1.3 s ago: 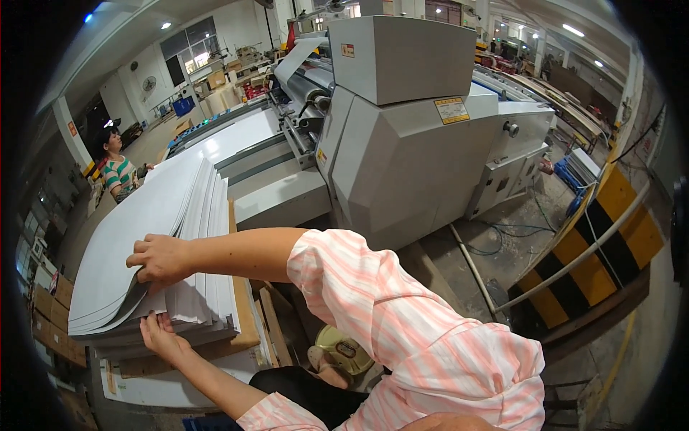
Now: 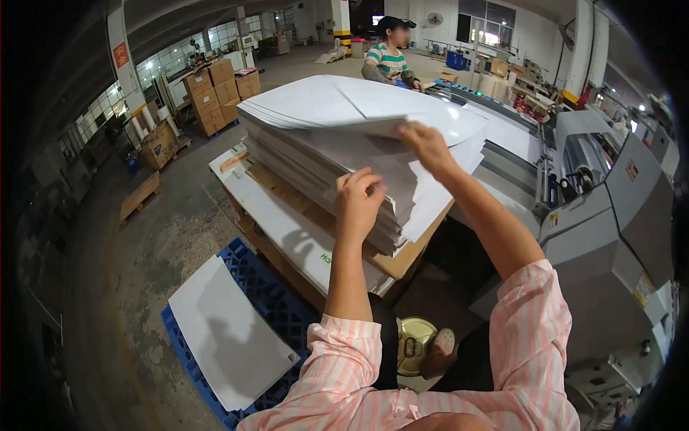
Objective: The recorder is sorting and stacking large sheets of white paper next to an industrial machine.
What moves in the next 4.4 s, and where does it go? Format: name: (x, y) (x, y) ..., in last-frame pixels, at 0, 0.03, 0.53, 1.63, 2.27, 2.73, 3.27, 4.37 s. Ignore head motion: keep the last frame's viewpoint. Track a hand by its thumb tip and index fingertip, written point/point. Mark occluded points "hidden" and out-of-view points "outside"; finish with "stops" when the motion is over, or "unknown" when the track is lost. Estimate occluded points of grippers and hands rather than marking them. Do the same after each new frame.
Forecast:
bunch of large white paper sheets: (350, 102) (347, 100) (356, 115) (351, 114) (351, 116) (349, 113) (343, 99) (363, 108)
left hand: (379, 189)/(372, 175) (385, 194)/(376, 178) (386, 205)/(381, 185) (371, 169)/(359, 165) (371, 167)/(361, 168) (371, 171)/(362, 168) (385, 178)/(386, 188) (380, 173)/(385, 183)
right hand: (399, 134)/(395, 135) (405, 118)/(399, 126) (404, 160)/(398, 159) (386, 172)/(395, 167) (383, 170)/(396, 171) (391, 153)/(405, 153) (408, 105)/(399, 118) (402, 182)/(395, 174)

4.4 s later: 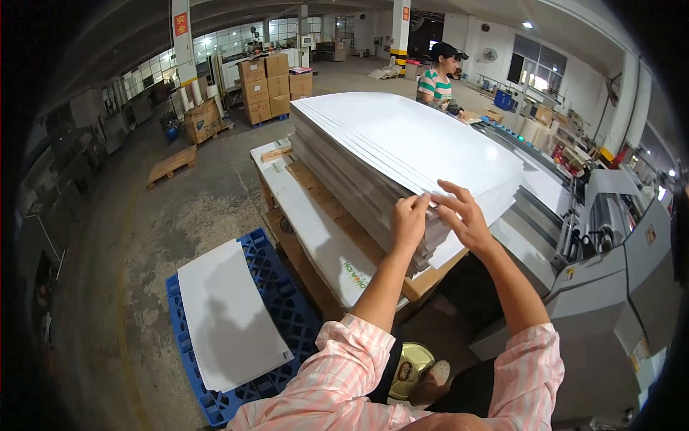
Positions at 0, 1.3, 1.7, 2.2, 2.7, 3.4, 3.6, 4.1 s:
left hand: (426, 195)/(428, 206) (390, 156)/(389, 160) (390, 147)/(388, 151) (393, 150)/(390, 153) (388, 152)/(384, 157) (392, 162)/(387, 162) (386, 162)/(380, 161) (387, 164)/(382, 164)
right hand: (446, 207)/(440, 199) (485, 325)/(485, 323) (491, 329)/(492, 325) (498, 338)/(497, 336) (483, 323)/(482, 321) (474, 321)/(474, 318) (467, 316)/(468, 314) (463, 315)/(466, 313)

